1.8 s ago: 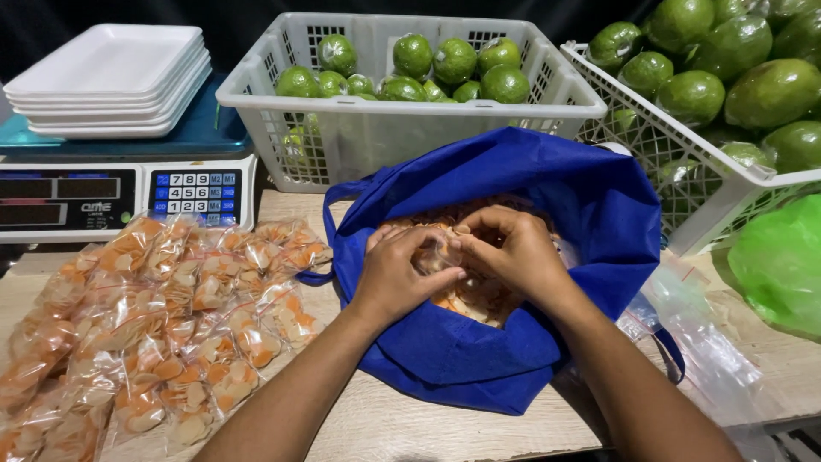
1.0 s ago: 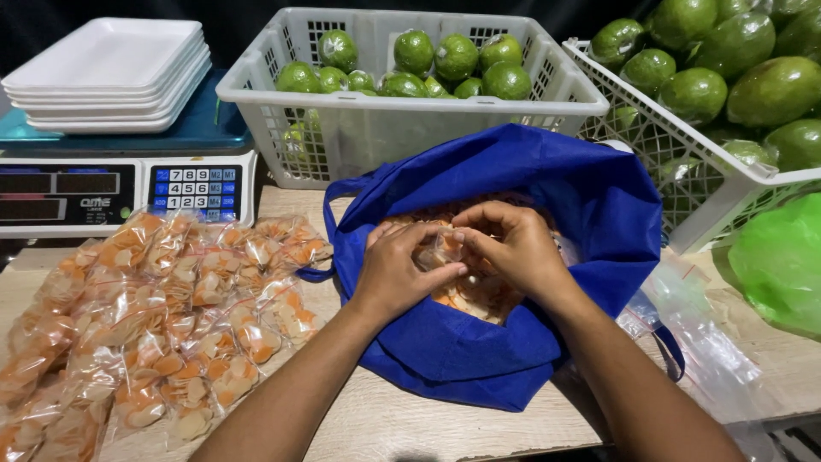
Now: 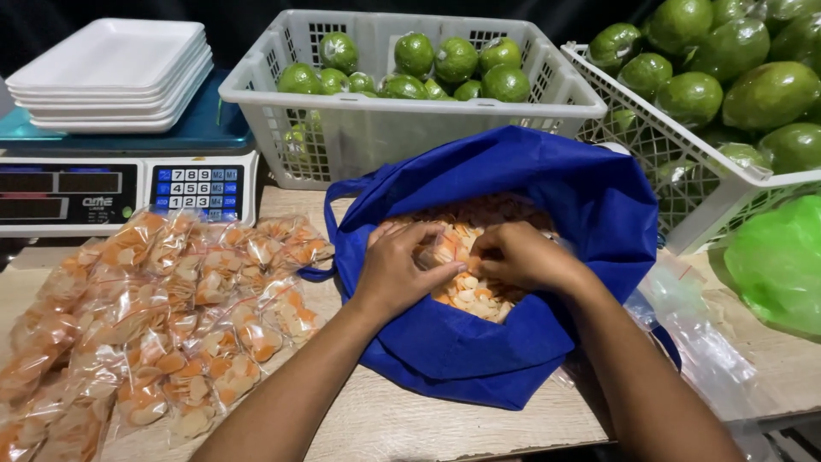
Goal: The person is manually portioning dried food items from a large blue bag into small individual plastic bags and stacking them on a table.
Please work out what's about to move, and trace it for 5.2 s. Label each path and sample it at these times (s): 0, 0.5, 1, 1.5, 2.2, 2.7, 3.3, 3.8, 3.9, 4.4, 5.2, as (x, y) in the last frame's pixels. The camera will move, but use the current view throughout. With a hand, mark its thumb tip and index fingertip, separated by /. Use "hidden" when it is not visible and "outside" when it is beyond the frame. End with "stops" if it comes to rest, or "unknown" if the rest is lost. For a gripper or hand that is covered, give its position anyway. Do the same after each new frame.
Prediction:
right hand: (479, 270)/(477, 266) (462, 238)/(460, 222) (465, 235)/(459, 222) (469, 229)/(457, 221) (472, 260)/(437, 252) (473, 249)/(443, 240) (465, 268)/(464, 265) (470, 234)/(464, 220) (466, 234)/(462, 220) (457, 231)/(455, 221) (463, 241)/(456, 224)

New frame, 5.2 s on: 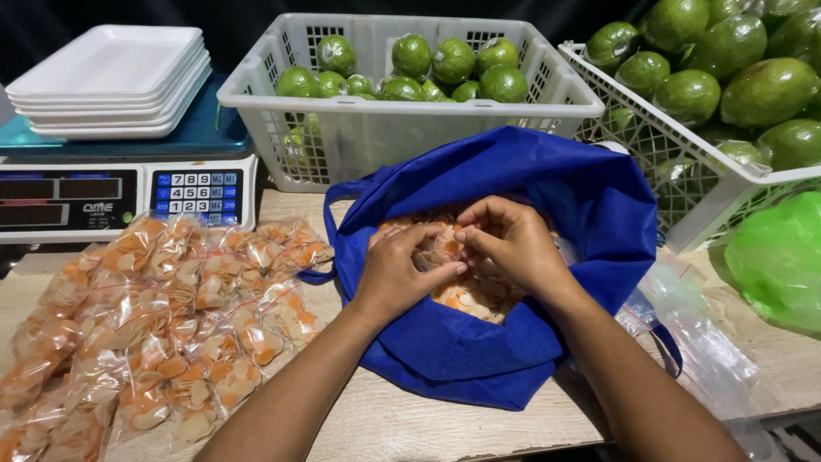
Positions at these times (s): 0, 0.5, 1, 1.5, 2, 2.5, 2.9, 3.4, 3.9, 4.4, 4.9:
small clear zip bag of dried slices: (436, 250) (434, 252) (431, 252) (449, 236) (456, 231) (448, 236) (433, 245) stops
left hand: (463, 270)/(444, 228) (459, 272)/(442, 231) (451, 275)/(443, 226) (451, 264)/(437, 251) (457, 259)/(443, 266) (465, 269)/(437, 207) (453, 267)/(435, 215) (459, 260)/(439, 229) stops
right hand: (461, 241)/(454, 225) (473, 258)/(434, 242) (445, 262)/(437, 250) (474, 231)/(463, 220) (475, 214)/(474, 209) (474, 215)/(470, 216) (451, 242)/(438, 229) (471, 232)/(460, 222) (456, 268)/(458, 259) (468, 278)/(467, 268) (477, 221)/(479, 209)

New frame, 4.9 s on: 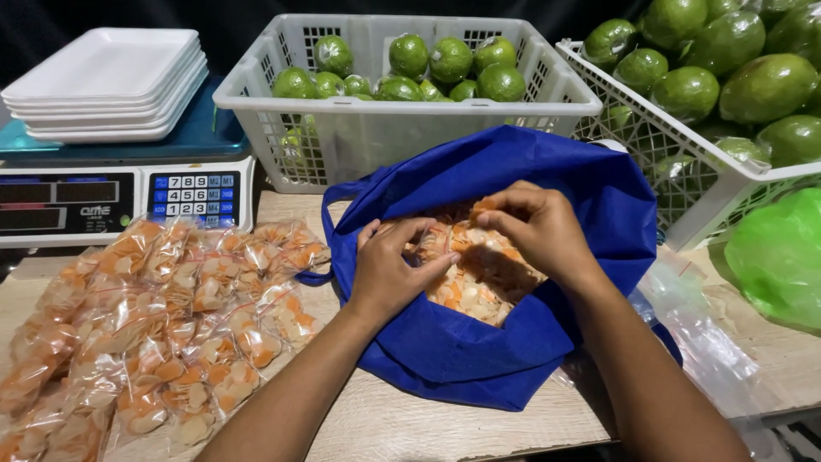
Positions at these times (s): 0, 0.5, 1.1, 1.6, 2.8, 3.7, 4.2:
small clear zip bag of dried slices: (428, 243) (433, 247) (414, 229) stops
left hand: (457, 260)/(435, 224) (459, 265)/(442, 227) (443, 240)/(420, 208) stops
right hand: (476, 221)/(477, 209) (452, 233)/(454, 218) (459, 226)/(455, 218) (447, 261)/(447, 262) (454, 267)/(453, 261) (457, 257)/(462, 257) (547, 176)/(541, 169)

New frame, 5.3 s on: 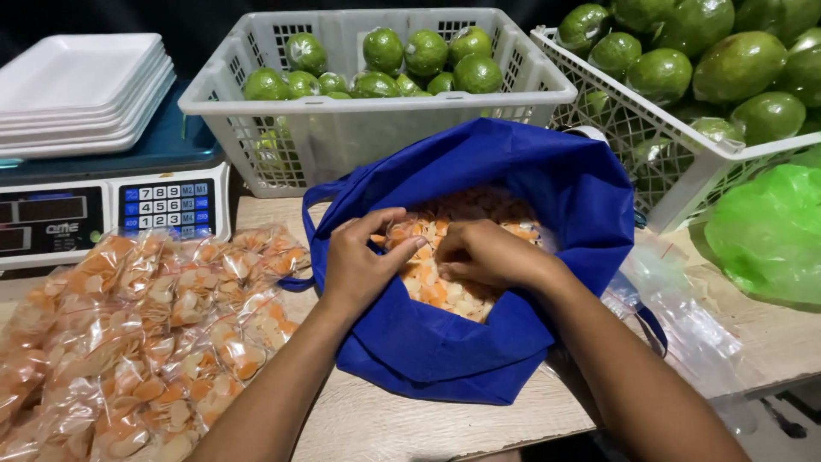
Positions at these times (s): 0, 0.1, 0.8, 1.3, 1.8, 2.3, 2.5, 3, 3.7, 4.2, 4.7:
small clear zip bag of dried slices: (400, 231) (401, 233) (417, 243) (417, 241) (413, 241) (416, 233) (424, 226) (426, 225) (421, 249) (422, 245) (414, 233)
left hand: (423, 244)/(406, 211) (424, 245)/(407, 211) (442, 258)/(431, 218) (439, 256)/(426, 212) (433, 262)/(419, 209) (433, 256)/(416, 244) (425, 266)/(421, 249) (446, 262)/(418, 206) (415, 234)/(427, 216) (401, 222)/(401, 226) (395, 218)/(392, 212)
right hand: (440, 276)/(442, 267) (444, 277)/(444, 269) (430, 230)/(425, 213) (435, 223)/(425, 207) (429, 238)/(419, 230) (441, 220)/(435, 214) (449, 207)/(444, 206) (448, 208)/(444, 206) (433, 225)/(431, 220) (446, 207)/(437, 192) (409, 259)/(416, 253)

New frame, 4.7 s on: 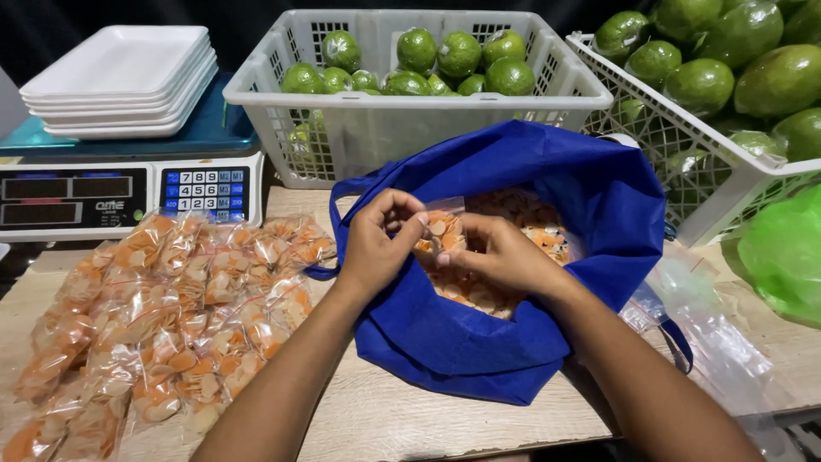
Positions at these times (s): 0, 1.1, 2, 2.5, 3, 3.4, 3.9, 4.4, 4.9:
small clear zip bag of dried slices: (441, 231) (296, 211) (317, 219) stops
small empty clear zip bag: hidden hidden hidden (469, 212) (450, 225) (442, 223) stops
left hand: (423, 215)/(421, 209) (301, 216)/(286, 214) (441, 253)/(441, 220) (455, 270)/(456, 238) (436, 233)/(436, 211) (430, 232)/(431, 230) (441, 239)/(433, 221) (454, 248)/(445, 231) (448, 246)/(447, 228)
right hand: (436, 256)/(442, 250) (490, 214)/(487, 211) (494, 258)/(470, 261) (482, 234)/(475, 235) (463, 241)/(478, 259) (481, 220)/(482, 220) (447, 248)/(441, 234) (450, 236)/(446, 233) (448, 239)/(444, 235)

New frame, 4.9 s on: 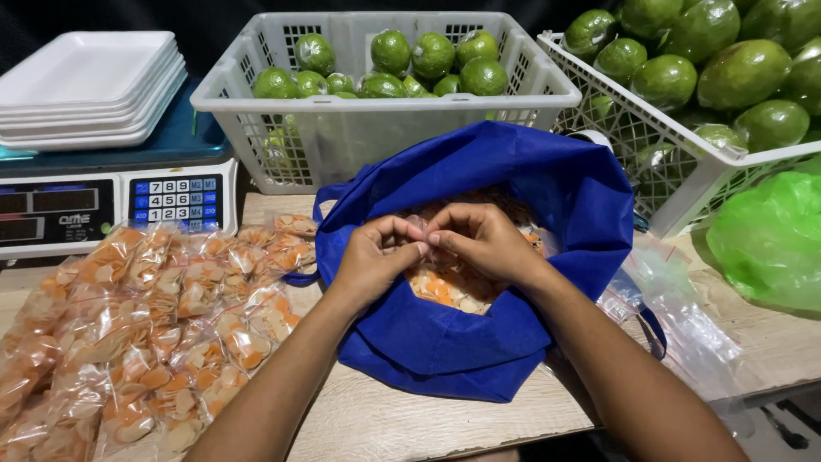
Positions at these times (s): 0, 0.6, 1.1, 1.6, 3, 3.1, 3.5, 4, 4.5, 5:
small empty clear zip bag: (418, 230) (419, 229) (419, 231) (415, 234) (414, 230) (414, 229) (415, 226) (415, 226) (414, 221) (424, 213)
left hand: (426, 247)/(425, 229) (427, 247)/(424, 229) (424, 248)/(416, 233) (412, 246)/(408, 236) (426, 246)/(413, 236) (424, 246)/(411, 236) (429, 249)/(418, 232) (426, 249)/(416, 239) (433, 258)/(422, 243) (418, 243)/(404, 230)

